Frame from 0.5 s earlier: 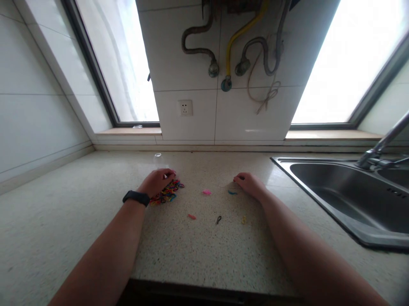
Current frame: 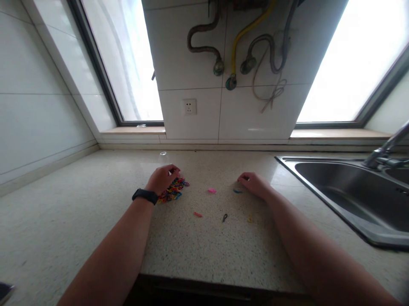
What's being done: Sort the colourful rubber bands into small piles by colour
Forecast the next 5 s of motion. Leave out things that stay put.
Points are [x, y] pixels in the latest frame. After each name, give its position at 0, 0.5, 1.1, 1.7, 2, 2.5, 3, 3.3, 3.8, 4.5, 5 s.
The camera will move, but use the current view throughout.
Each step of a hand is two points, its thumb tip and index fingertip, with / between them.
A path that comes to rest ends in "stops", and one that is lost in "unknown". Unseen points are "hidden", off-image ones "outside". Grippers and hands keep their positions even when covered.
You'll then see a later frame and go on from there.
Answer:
blue rubber band: hidden hidden hidden hidden [197, 182] [247, 169] [240, 174] [240, 174] [238, 181] [237, 189] [237, 190]
right hand: [240, 179]/[239, 180] [218, 177]/[216, 179] [182, 193]/[183, 192] [183, 192]/[182, 190] [204, 182]/[202, 182] [248, 173]/[251, 174] [244, 177]/[245, 177] [242, 179]/[244, 177] [241, 182]/[243, 182] [241, 189]/[238, 189] [242, 186]/[238, 184]

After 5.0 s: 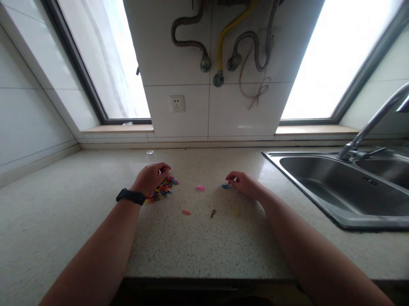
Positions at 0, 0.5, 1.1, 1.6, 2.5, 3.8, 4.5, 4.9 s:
black rubber band: hidden hidden [175, 176] [203, 183] [213, 201] [213, 212] stops
left hand: [169, 171]/[171, 171] [171, 184]/[172, 181] [174, 176]/[175, 176] [200, 186]/[201, 185] [210, 204]/[209, 201] [203, 199]/[208, 199] [161, 159]/[166, 163] [158, 158]/[165, 163]

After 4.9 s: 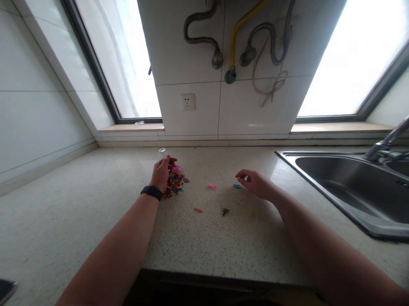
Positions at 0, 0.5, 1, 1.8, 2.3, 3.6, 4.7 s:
yellow rubber band: hidden hidden hidden [245, 177] [247, 183] [248, 209] [246, 206]
left hand: [170, 156]/[176, 161] [171, 156]/[177, 162] [172, 156]/[178, 163] [175, 158]/[180, 164] [176, 160]/[181, 165] stops
right hand: [239, 179]/[236, 178] [193, 186]/[187, 185] [183, 185]/[183, 185] [246, 179]/[244, 176] [250, 184]/[248, 181] [252, 211]/[247, 208] [250, 210]/[246, 205]

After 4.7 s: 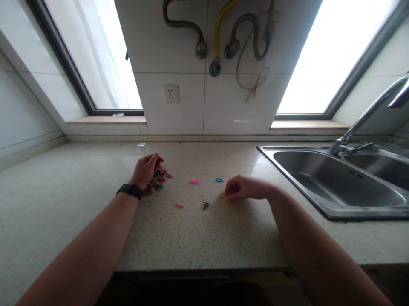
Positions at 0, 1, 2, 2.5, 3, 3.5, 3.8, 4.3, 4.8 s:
black rubber band: hidden [169, 175] [179, 161] [185, 168] [202, 187] [206, 205] stops
left hand: [158, 156]/[164, 161] [168, 176]/[165, 174] [178, 164]/[178, 165] [185, 171]/[185, 173] [199, 188]/[198, 190] [205, 202]/[202, 203] [199, 192]/[194, 195] [163, 154]/[168, 163] [158, 154]/[164, 164]
right hand: [229, 202]/[226, 197] [227, 177]/[227, 180] [226, 178]/[226, 181] [226, 179]/[227, 181] [226, 179]/[226, 181] [226, 180]/[226, 182] [226, 180]/[226, 182] [227, 177]/[227, 179] [194, 177]/[193, 177]

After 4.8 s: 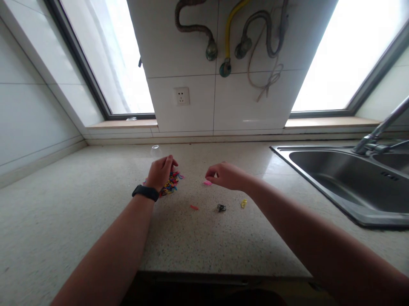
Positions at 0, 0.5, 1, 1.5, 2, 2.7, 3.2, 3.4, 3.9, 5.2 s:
pink rubber band: hidden [182, 176] [188, 178] [225, 167] [229, 160] [218, 173] [212, 181] [212, 182] stops
left hand: [172, 156]/[177, 166] [175, 157]/[180, 168] [175, 157]/[180, 168] [178, 160]/[181, 170] [179, 161]/[182, 171] [180, 162]/[182, 172] [181, 162]/[183, 173] [181, 162]/[183, 172] [180, 162]/[182, 172] [181, 177]/[181, 177]
right hand: [208, 179]/[207, 179] [183, 177]/[185, 176] [189, 177]/[190, 177] [224, 168]/[223, 171] [230, 163]/[227, 164] [220, 173]/[218, 175] [216, 180]/[217, 182] [215, 182]/[216, 184] [221, 177]/[220, 179] [242, 170]/[241, 171]

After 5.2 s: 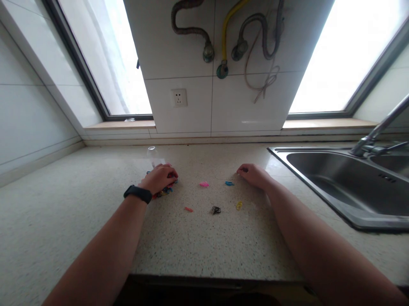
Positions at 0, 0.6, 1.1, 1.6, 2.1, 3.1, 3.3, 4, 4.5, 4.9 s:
blue rubber band: [176, 180] [192, 167] [201, 173] [208, 176] [215, 181] [230, 183] stops
left hand: [177, 179]/[178, 178] [189, 169]/[187, 168] [198, 177]/[195, 173] [204, 183]/[202, 179] [212, 189]/[210, 185] [228, 186]/[227, 186] [220, 183]/[218, 183] [168, 163]/[168, 169] stops
right hand: [239, 171]/[238, 172] [238, 173]/[237, 173] [237, 173]/[237, 173] [237, 173]/[237, 173] [237, 173]/[237, 173] [237, 172]/[237, 173] [237, 173]/[237, 173] [237, 173]/[237, 173] [237, 174]/[236, 174] [212, 169]/[210, 169]

